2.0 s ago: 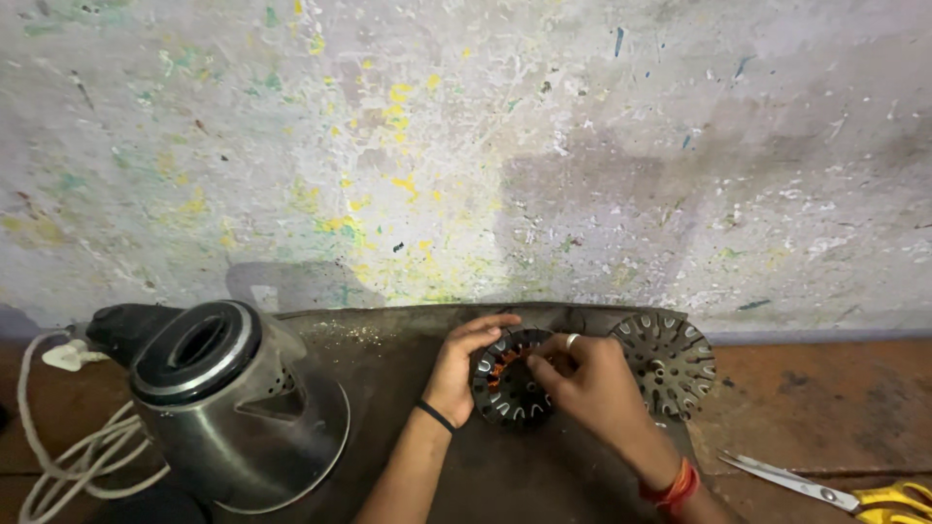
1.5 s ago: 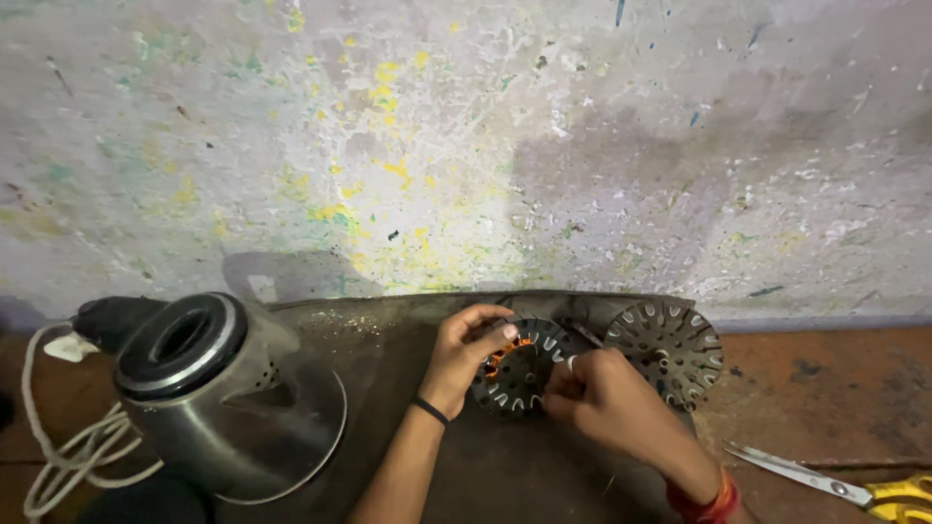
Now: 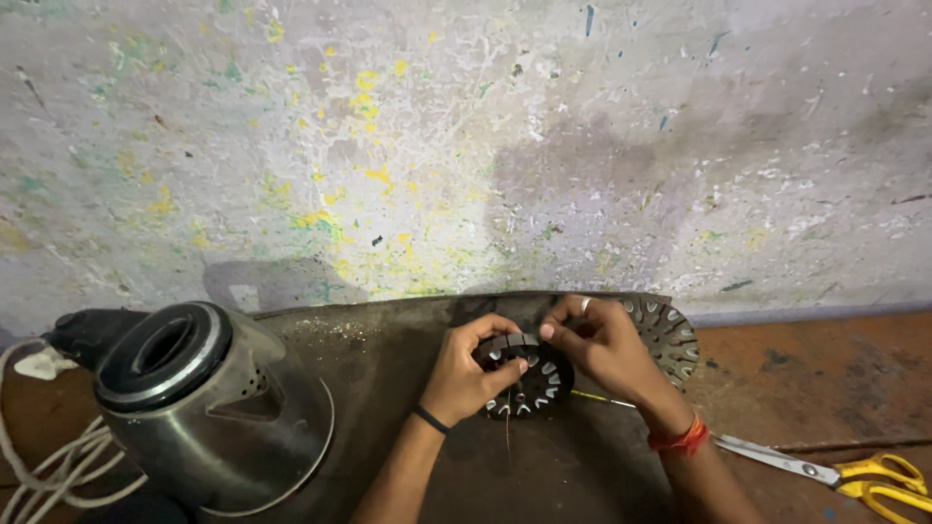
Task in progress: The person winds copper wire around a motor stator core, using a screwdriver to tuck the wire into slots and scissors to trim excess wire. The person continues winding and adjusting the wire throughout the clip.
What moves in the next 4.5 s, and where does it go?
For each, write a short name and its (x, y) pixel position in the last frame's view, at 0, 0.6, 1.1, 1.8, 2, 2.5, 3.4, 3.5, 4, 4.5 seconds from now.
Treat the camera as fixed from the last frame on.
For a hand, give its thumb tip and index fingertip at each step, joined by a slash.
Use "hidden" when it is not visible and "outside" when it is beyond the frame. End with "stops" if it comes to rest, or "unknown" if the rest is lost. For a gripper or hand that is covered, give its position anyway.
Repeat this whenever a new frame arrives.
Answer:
stator core with copper windings: (523, 374) (528, 378) (532, 378) (489, 382) (473, 383) (473, 385) (472, 387) (478, 386) (492, 375) (511, 360)
thin copper wire strand: (508, 408) (514, 415) (510, 408) (515, 364) (492, 356) (483, 363) (482, 364) (492, 365) (497, 351) (501, 336)
left hand: (523, 365)/(518, 341) (531, 372)/(531, 345) (531, 372)/(522, 357) (471, 347)/(491, 345) (456, 337)/(479, 340) (459, 343)/(478, 348) (458, 342)/(477, 349) (463, 346)/(482, 351) (460, 343)/(472, 338) (479, 333)/(485, 321)
right hand: (546, 330)/(546, 336) (537, 342)/(528, 343) (528, 332)/(523, 337) (571, 352)/(553, 346) (544, 357)/(532, 336) (500, 382)/(498, 370) (501, 380)/(497, 366) (518, 367)/(514, 356) (533, 370)/(530, 355) (551, 347)/(546, 324)

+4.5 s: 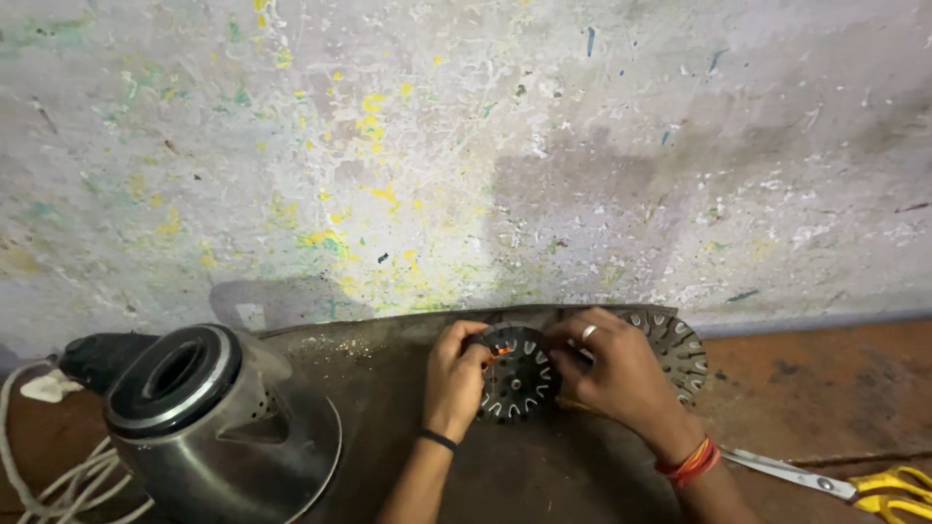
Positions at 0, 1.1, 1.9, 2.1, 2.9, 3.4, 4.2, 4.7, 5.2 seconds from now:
stator core with copper windings: (513, 374) (528, 365) (532, 372) (527, 367) (527, 375) (532, 379) (544, 382) (540, 382) (525, 376)
thin copper wire strand: (502, 351) (521, 362) hidden hidden (493, 434) (547, 361) (535, 377) (537, 404) (545, 467)
left hand: (480, 348)/(485, 336) (510, 351)/(514, 341) (523, 356)/(517, 346) (521, 354)/(514, 353) (531, 366)/(515, 348) (543, 376)/(527, 350) (558, 382)/(554, 325) (523, 376)/(530, 348) (493, 342)/(506, 337)
right hand: (552, 361)/(546, 338) (502, 418)/(528, 425) outside (524, 446)/(498, 437) (511, 450)/(532, 451) (566, 345)/(558, 349) (561, 335)/(553, 334) (565, 327)/(572, 343) (537, 440)/(546, 449)

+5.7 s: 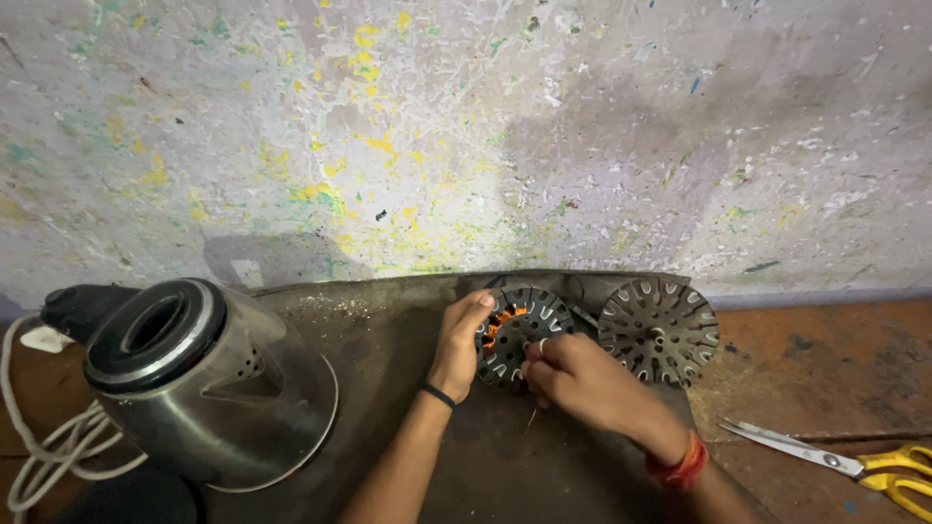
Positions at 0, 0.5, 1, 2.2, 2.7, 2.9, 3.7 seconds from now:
thin copper wire strand: (534, 408) (528, 408) (532, 438) (474, 420) (484, 412) (483, 419) (545, 342)
left hand: (487, 298)/(500, 309) (485, 295)/(495, 309) (490, 296)/(492, 320) (500, 301)/(505, 319) (506, 311)/(504, 323) (501, 307)/(499, 325) (532, 339)/(523, 324)
right hand: (526, 367)/(539, 388) (521, 370)/(534, 389) (512, 402)/(532, 422) (524, 382)/(510, 363) (526, 380)/(495, 358) (505, 376)/(497, 354) (559, 333)/(555, 335)

